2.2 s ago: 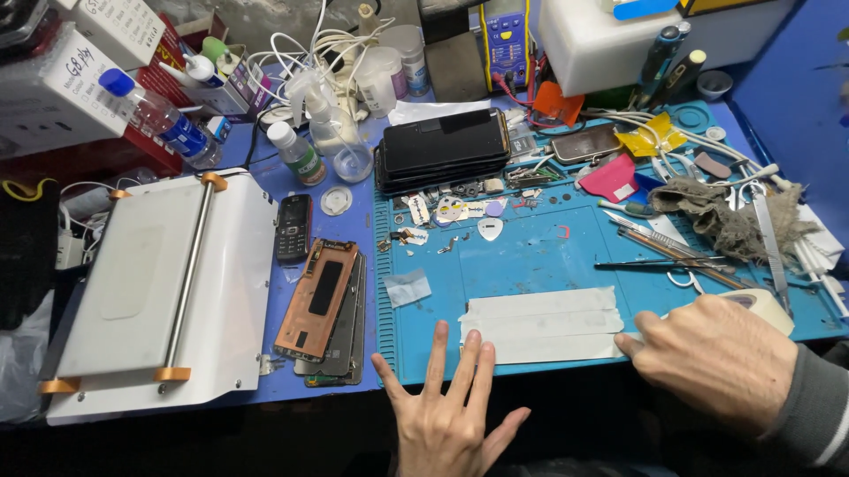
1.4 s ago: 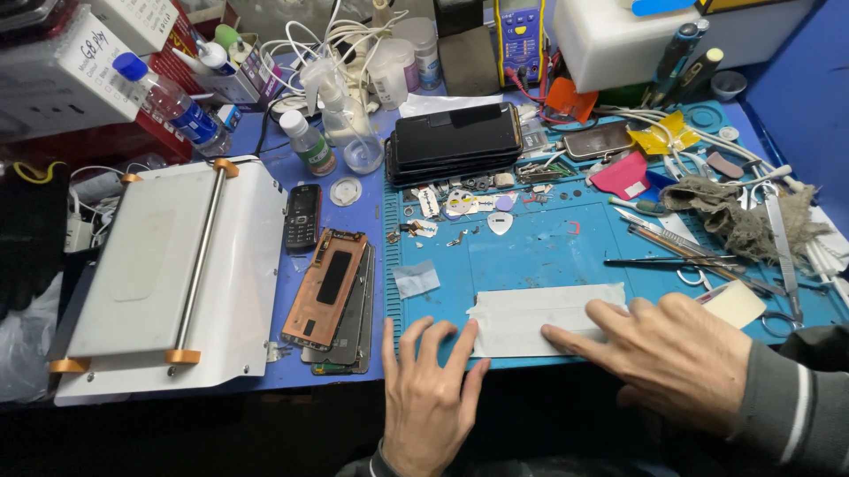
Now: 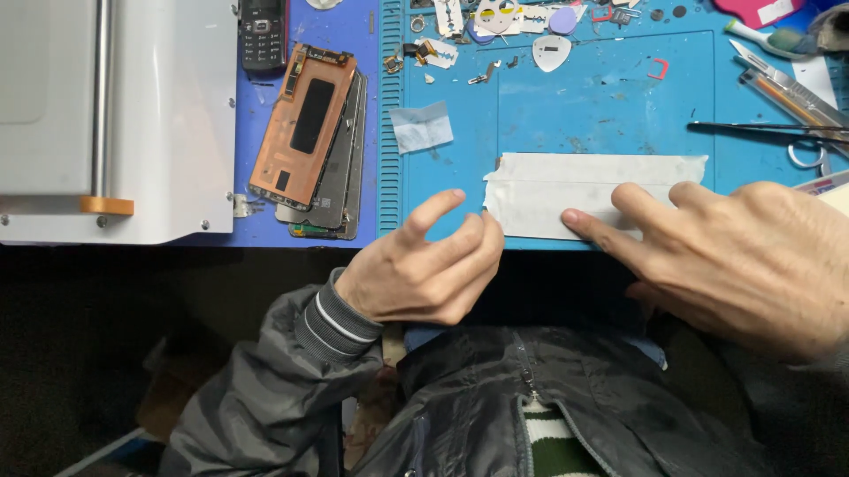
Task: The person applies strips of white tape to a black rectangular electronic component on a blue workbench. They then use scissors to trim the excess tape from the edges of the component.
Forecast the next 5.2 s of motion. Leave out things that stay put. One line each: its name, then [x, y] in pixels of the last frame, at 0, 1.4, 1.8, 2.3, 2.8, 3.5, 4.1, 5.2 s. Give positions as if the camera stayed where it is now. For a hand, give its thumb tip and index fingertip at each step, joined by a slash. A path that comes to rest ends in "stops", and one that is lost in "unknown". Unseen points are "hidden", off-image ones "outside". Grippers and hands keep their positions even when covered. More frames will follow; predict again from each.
phone screen panel covered in white tape: [594, 196] [595, 184] [593, 183] [593, 178] [588, 178] [579, 190] [591, 186] [592, 182]
roll of white masking tape: [830, 196] [830, 196] [830, 196] [830, 196] [742, 225] [736, 235] hidden [774, 291]
left hand: [495, 249]/[486, 240] [530, 269]/[522, 200] [545, 279]/[536, 190] [594, 296]/[566, 183] [615, 309]/[605, 184] [639, 308]/[670, 208] [676, 252]/[662, 211] [691, 197]/[684, 200]
right hand: [639, 288]/[573, 207] [610, 240]/[563, 200] [610, 239]/[565, 197] [612, 238]/[572, 194] [679, 262]/[693, 169] [724, 227]/[775, 227] [691, 213]/[735, 222] [667, 298]/[669, 303]

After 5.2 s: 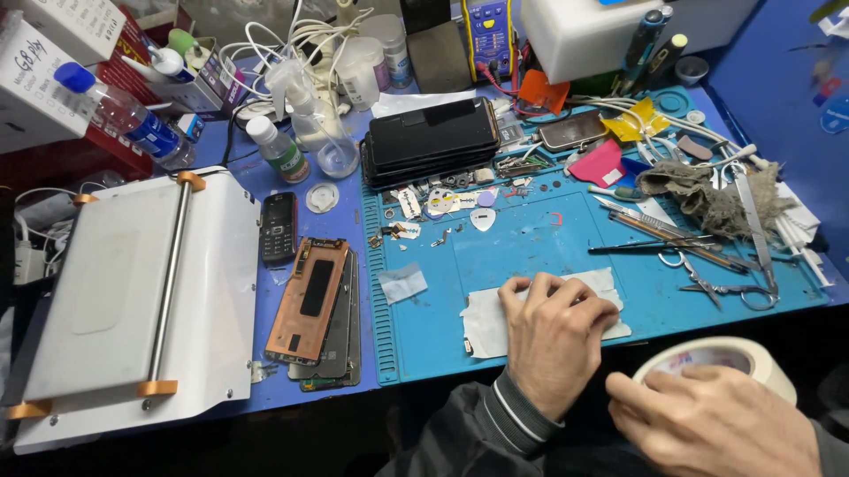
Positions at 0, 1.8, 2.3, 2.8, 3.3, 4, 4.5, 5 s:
phone screen panel covered in white tape: [544, 313] [552, 308] [455, 252] [517, 302] [517, 306] [513, 311] [523, 319] [524, 328]
small silver scissors: [708, 286] [708, 286] [708, 286] [708, 286] [708, 286] [708, 286] [708, 286] [663, 322]
left hand: [616, 312]/[612, 316] [579, 349]/[550, 264] [474, 249]/[452, 246] [513, 266]/[519, 248] [511, 271]/[516, 244] [507, 280]/[511, 254] [514, 283]/[517, 254] [516, 288]/[519, 257]

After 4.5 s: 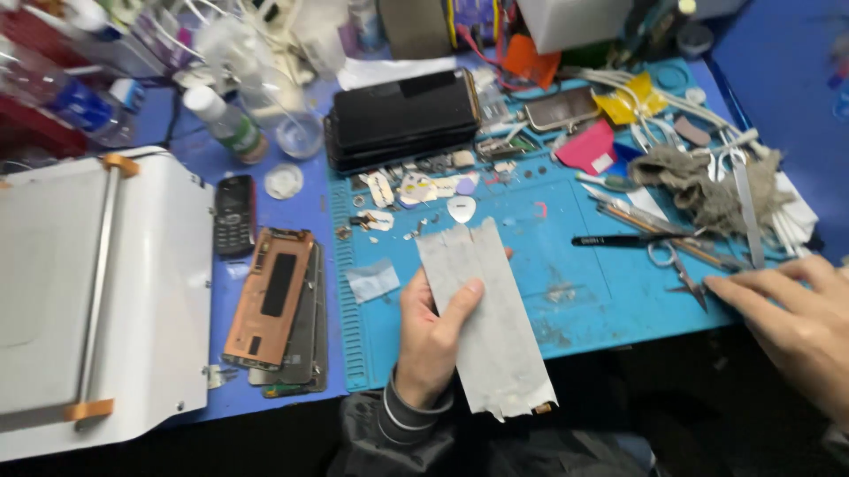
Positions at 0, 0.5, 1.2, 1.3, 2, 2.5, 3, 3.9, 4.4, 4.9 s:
phone screen panel covered in white tape: [487, 319] [489, 328] [484, 326] [481, 327] [497, 335] [492, 330] [489, 331] [490, 336] stops
small silver scissors: [688, 281] [633, 326] [582, 340] [576, 340] [530, 276] [513, 272] stops
left hand: [478, 282]/[484, 248] [481, 286]/[487, 252] [480, 289]/[484, 243] [480, 291]/[484, 242] [504, 298]/[507, 258] [500, 294]/[498, 253] [495, 294]/[495, 249] [497, 298]/[497, 250] stops
right hand: [735, 304]/[711, 272] [682, 324]/[657, 322] [661, 348]/[608, 312] [657, 341]/[618, 309] [565, 312]/[572, 269] [541, 300]/[575, 267] [541, 302]/[572, 265] [543, 298]/[580, 264] stops

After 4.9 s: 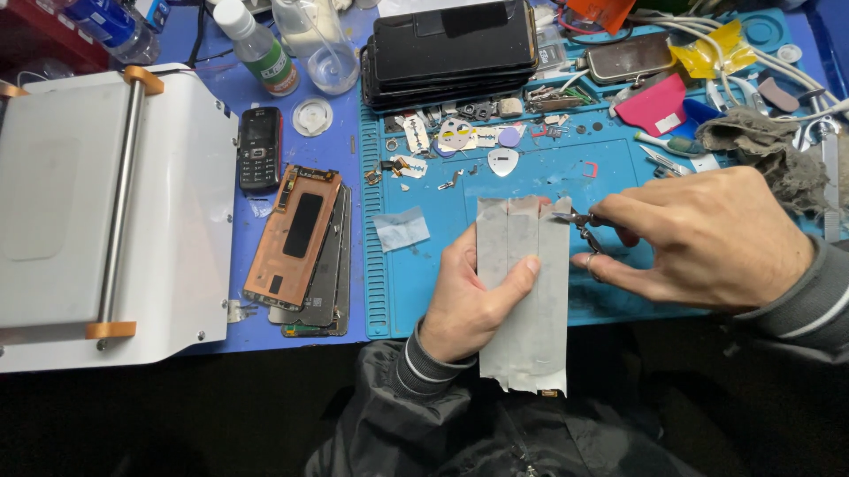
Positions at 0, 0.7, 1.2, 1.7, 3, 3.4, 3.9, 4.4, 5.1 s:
phone screen panel covered in white tape: [524, 298] [531, 307] [533, 310] [535, 314] [535, 314] [547, 290] [548, 295] [549, 287] [547, 288]
small silver scissors: [582, 221] [612, 233] [609, 241] [608, 255] [629, 222] [627, 235] [581, 278] [592, 254] [575, 286]
left hand: [538, 259]/[540, 209] [548, 274]/[558, 215] [552, 280]/[566, 217] [555, 286]/[574, 228] [553, 280]/[564, 218] [542, 244]/[507, 179] [570, 264]/[565, 270] [559, 258]/[571, 250] [551, 251]/[567, 242]
right hand: [581, 259]/[616, 228] [631, 267]/[630, 226] [634, 265]/[629, 228] [631, 284]/[631, 243] [638, 261]/[644, 211] [639, 276]/[644, 228] [604, 301]/[609, 272] [594, 260]/[577, 248] [604, 269]/[560, 253]

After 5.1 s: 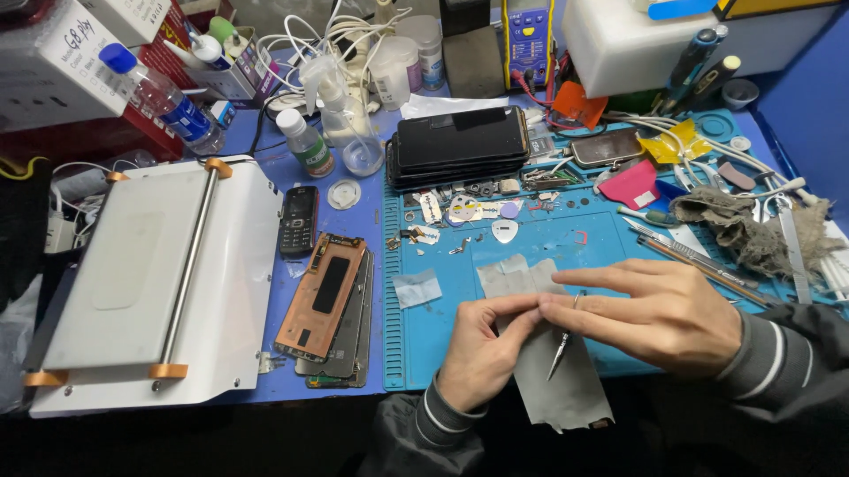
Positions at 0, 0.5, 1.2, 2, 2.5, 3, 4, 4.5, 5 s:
phone screen panel covered in white tape: [545, 344] [548, 340] [535, 344] [531, 348] [530, 346] [537, 355] [543, 362] stops
small silver scissors: [565, 339] [573, 314] [574, 340] [623, 269] [621, 275] [600, 295] [605, 306] [594, 306] [594, 307]
left hand: [546, 310]/[561, 302] [553, 316]/[564, 290] [555, 316]/[559, 310] [542, 304]/[550, 297] [539, 304]/[489, 242] [561, 324]/[547, 287] [570, 339]/[549, 304] [571, 340]/[559, 308] [568, 339]/[559, 308]
right hand: [589, 323]/[549, 309] [569, 301]/[552, 287] [574, 325]/[544, 292] [600, 289]/[609, 267] [610, 301]/[602, 275] [616, 328]/[608, 278] [622, 347]/[618, 300] [613, 349]/[611, 310] [615, 351]/[599, 305]

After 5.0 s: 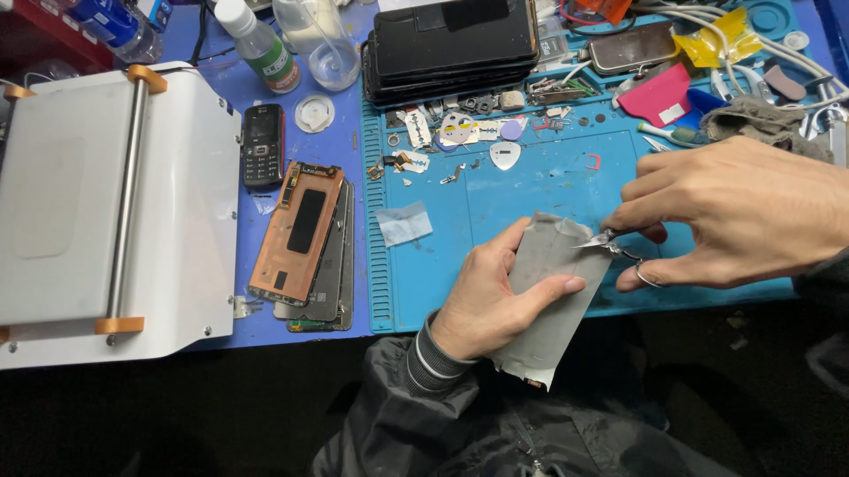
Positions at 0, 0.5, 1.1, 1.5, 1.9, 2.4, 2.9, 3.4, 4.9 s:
phone screen panel covered in white tape: [549, 303] [547, 303] [549, 305] [548, 307] [549, 306] [550, 306] [548, 307] [550, 307] [506, 269]
small silver scissors: [606, 240] [610, 240] [616, 237] [601, 240] [608, 238] [605, 236] [597, 235] [631, 174] [590, 194]
left hand: [581, 278]/[571, 242] [579, 277]/[570, 240] [581, 280]/[574, 245] [583, 281]/[573, 257] [584, 282]/[578, 251] [584, 280]/[575, 254] [586, 283]/[578, 249] [583, 276]/[582, 233] [512, 220]/[491, 195]
right hand: [627, 287]/[612, 237] [631, 288]/[613, 244] [642, 273]/[623, 237] [619, 284]/[601, 234] [629, 276]/[606, 233] [623, 278]/[601, 235] [614, 279]/[603, 233] [615, 224]/[619, 176] [609, 206]/[591, 172]

